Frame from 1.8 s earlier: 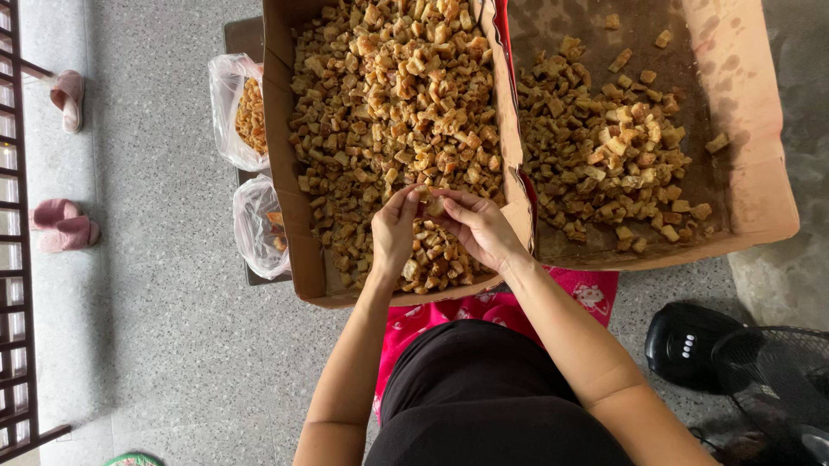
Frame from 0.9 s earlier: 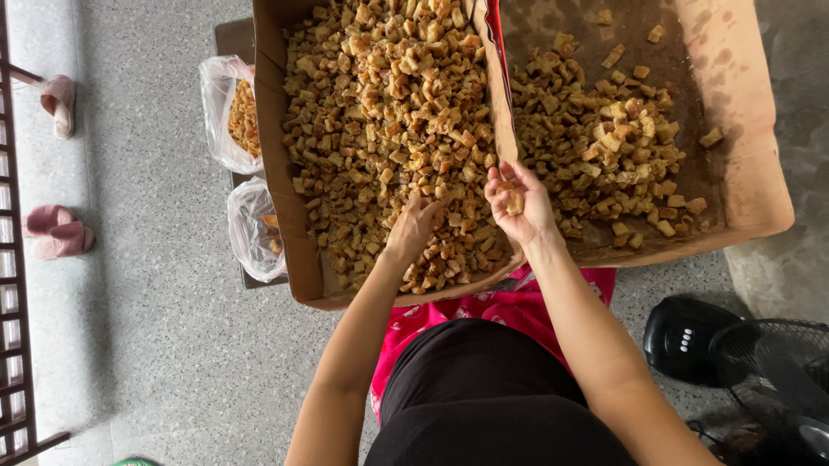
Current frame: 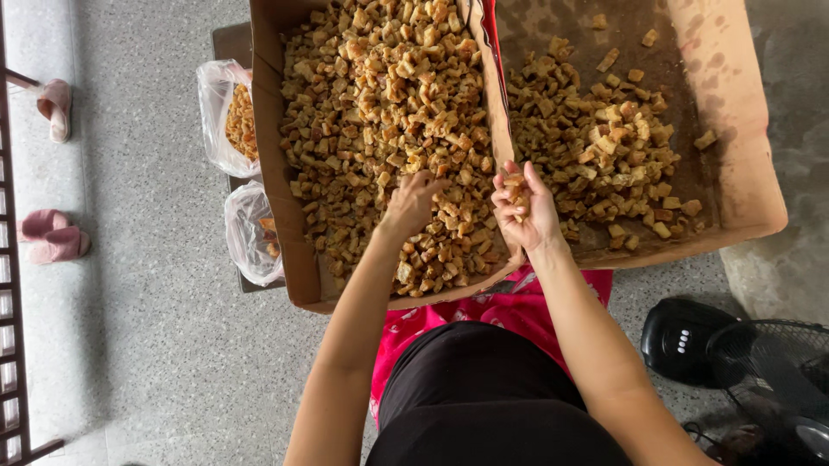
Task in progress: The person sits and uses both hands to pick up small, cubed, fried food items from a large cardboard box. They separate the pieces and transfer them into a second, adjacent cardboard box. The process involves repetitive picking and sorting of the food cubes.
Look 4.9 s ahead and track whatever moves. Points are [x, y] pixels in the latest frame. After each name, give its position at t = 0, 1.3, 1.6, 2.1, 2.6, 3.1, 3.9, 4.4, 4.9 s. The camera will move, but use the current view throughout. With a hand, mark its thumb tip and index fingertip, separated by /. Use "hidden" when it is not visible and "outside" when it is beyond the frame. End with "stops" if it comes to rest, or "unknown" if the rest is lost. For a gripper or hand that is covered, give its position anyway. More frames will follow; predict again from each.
handful of fried food cubes: [517, 193] [442, 212] [447, 213] [442, 202] [447, 209] [451, 208] stops
left hand: [422, 193]/[446, 183] [413, 187]/[433, 183] [428, 193]/[442, 183] [431, 197]/[429, 185] [405, 181]/[427, 187] [413, 187]/[425, 188] [402, 184]/[416, 182] [395, 183]/[422, 179] [402, 193]/[409, 175]
right hand: [530, 162]/[510, 166] [460, 182]/[441, 195] [455, 184]/[442, 189] [448, 189]/[438, 185] [463, 189]/[447, 192] [468, 181]/[452, 188] [461, 175]/[440, 187] [464, 176]/[445, 182] [469, 175]/[443, 175]

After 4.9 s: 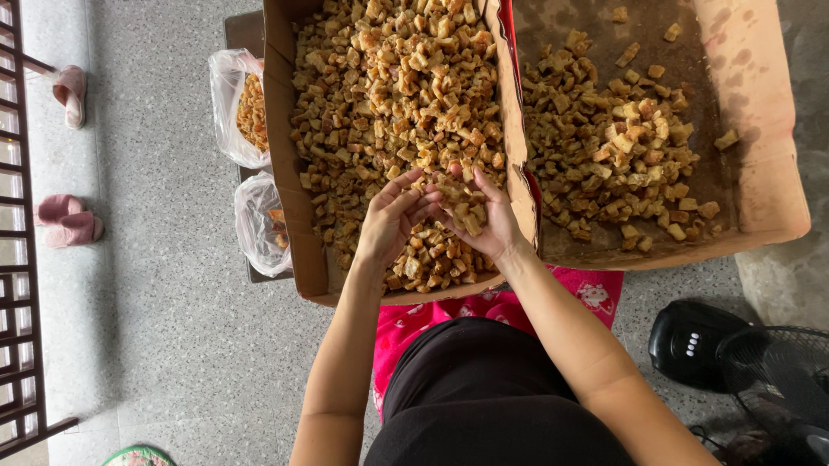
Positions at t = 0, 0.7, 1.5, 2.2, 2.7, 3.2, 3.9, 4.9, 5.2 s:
handful of fried food cubes: [464, 207] [467, 204] [629, 150] hidden hidden hidden hidden hidden hidden
handful of fried food cubes: hidden hidden hidden [405, 201] [453, 193] [452, 195] [439, 192] [438, 198] [448, 197]
left hand: [410, 187]/[418, 168] [413, 192]/[421, 177] [449, 278]/[419, 217] [398, 181]/[409, 178] [438, 206]/[435, 191] [438, 209]/[439, 198] [398, 190]/[410, 189] [413, 192]/[423, 199] [432, 206]/[430, 193]
right hand: [479, 169]/[453, 169] [487, 169]/[463, 171] [654, 125]/[649, 126] [461, 217]/[458, 197] [468, 187]/[444, 180] [491, 161]/[442, 172] [482, 167]/[449, 178] [461, 181]/[440, 195] [468, 175]/[442, 177]

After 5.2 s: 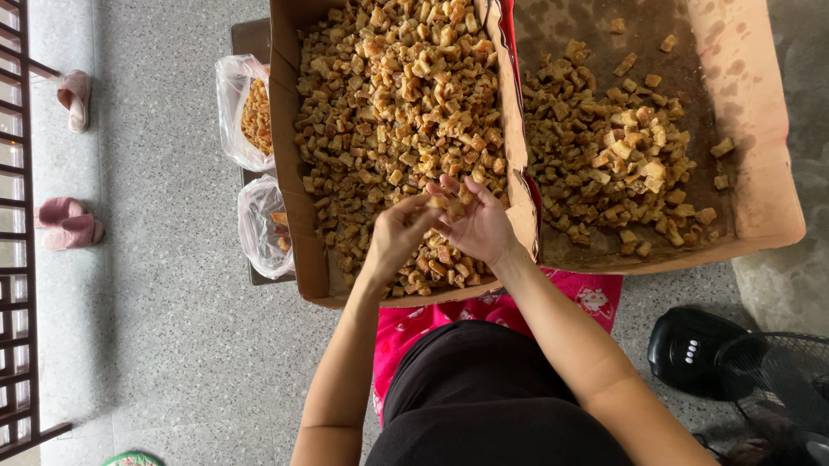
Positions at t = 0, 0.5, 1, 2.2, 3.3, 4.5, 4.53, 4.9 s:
handful of fried food cubes: [449, 201] [449, 209] [457, 208] [443, 211] [457, 210] [461, 216] [462, 217] [531, 181]
left hand: [434, 210]/[432, 197] [417, 181]/[435, 169] [404, 179]/[412, 171] [397, 181]/[417, 168] [431, 191]/[440, 163] [451, 221]/[453, 211] [457, 225]/[457, 212] [419, 184]/[424, 178]
right hand: [469, 180]/[444, 182] [471, 179]/[446, 176] [478, 177]/[445, 173] [463, 187]/[443, 185] [478, 176]/[449, 173] [467, 191]/[454, 193] [466, 193]/[452, 195] [549, 157]/[540, 162]

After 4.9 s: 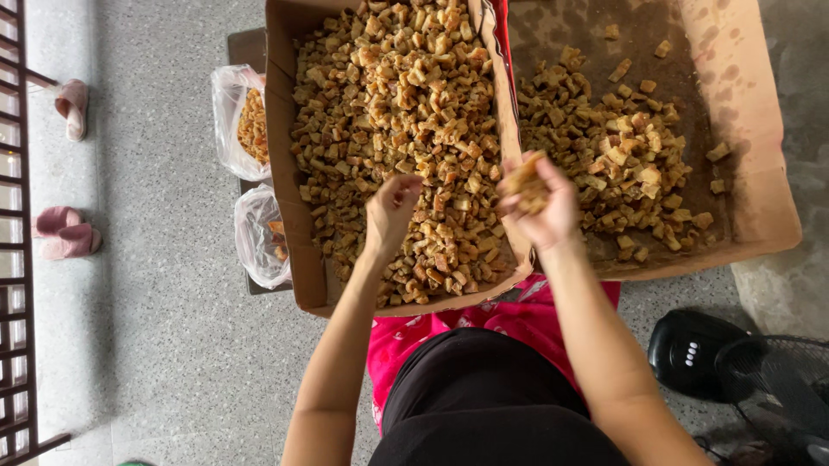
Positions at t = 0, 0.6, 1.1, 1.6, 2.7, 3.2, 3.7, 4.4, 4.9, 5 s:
handful of fried food cubes: hidden hidden [428, 193] [415, 190] [428, 210] [423, 225] [426, 234] [423, 213] [421, 223] [422, 223]
left hand: [414, 189]/[419, 183] [432, 147]/[463, 127] [404, 194]/[428, 187] [391, 191]/[420, 185] [420, 216]/[416, 193] [413, 217]/[421, 220] [398, 207]/[421, 202] [404, 207]/[423, 206] [402, 209]/[424, 211] [404, 211]/[425, 213]
right hand: [542, 162]/[533, 167] [609, 171]/[617, 161] [475, 186]/[450, 184] [454, 200]/[445, 196] [449, 206]/[429, 214] [435, 230]/[426, 222] [455, 199]/[449, 219] [430, 221]/[427, 199] [441, 215]/[431, 210] [440, 214]/[431, 210]

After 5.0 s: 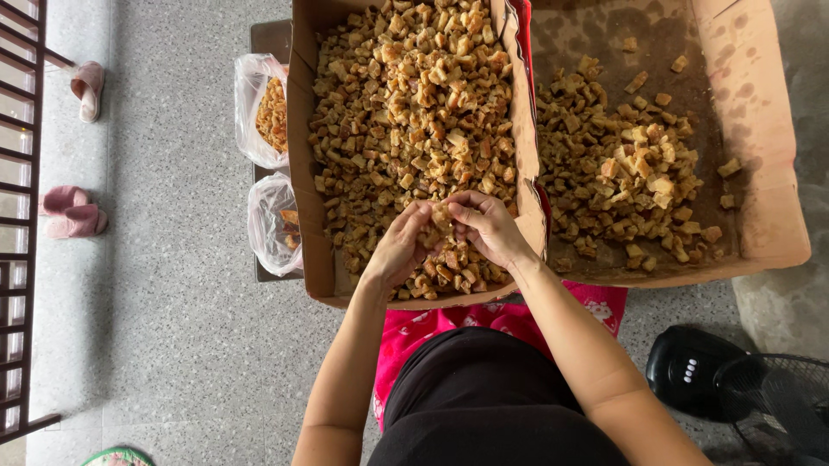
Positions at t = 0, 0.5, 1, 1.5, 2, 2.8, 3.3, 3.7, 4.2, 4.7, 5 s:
handful of fried food cubes: [438, 216] [426, 219] [429, 221] [434, 225] [434, 215] [436, 207] [443, 209] [447, 216] [460, 217] [442, 213] [446, 204]
left hand: [422, 204]/[442, 207] [425, 219]/[430, 212] [411, 214]/[411, 203] [440, 229]/[433, 209] [425, 211]/[428, 204] [413, 196]/[430, 205] [436, 203]/[436, 195] [418, 199]/[434, 196] [416, 200]/[421, 194] [429, 211]/[439, 192] [439, 211]/[442, 196]
right hand: [456, 209]/[447, 204] [444, 220]/[438, 217] [459, 208]/[455, 210] [451, 213]/[448, 211] [456, 206]/[453, 206] [445, 213]/[440, 200] [462, 205]/[456, 212] [473, 204]/[458, 213] [494, 182]/[468, 186] [557, 158]/[554, 140] [457, 216]/[454, 199]

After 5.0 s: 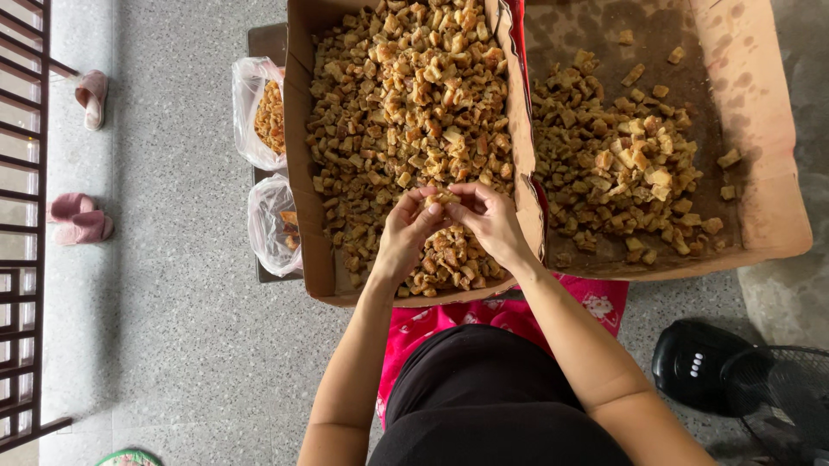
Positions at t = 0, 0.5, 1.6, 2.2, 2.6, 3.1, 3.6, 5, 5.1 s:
left hand: [432, 206]/[435, 191] [396, 193]/[426, 197] [409, 200]/[433, 191] [423, 202]/[433, 187] [414, 199]/[415, 195] [434, 208]/[427, 187] [399, 197]/[422, 194] [449, 210]/[444, 197] [437, 209]/[439, 199]
right hand: [451, 210]/[448, 194] [470, 206]/[456, 195] [471, 187]/[455, 191] [449, 205]/[439, 203] [463, 199]/[453, 199] [459, 199]/[444, 204] [461, 205]/[442, 208] [444, 227]/[436, 203] [446, 226]/[441, 203]

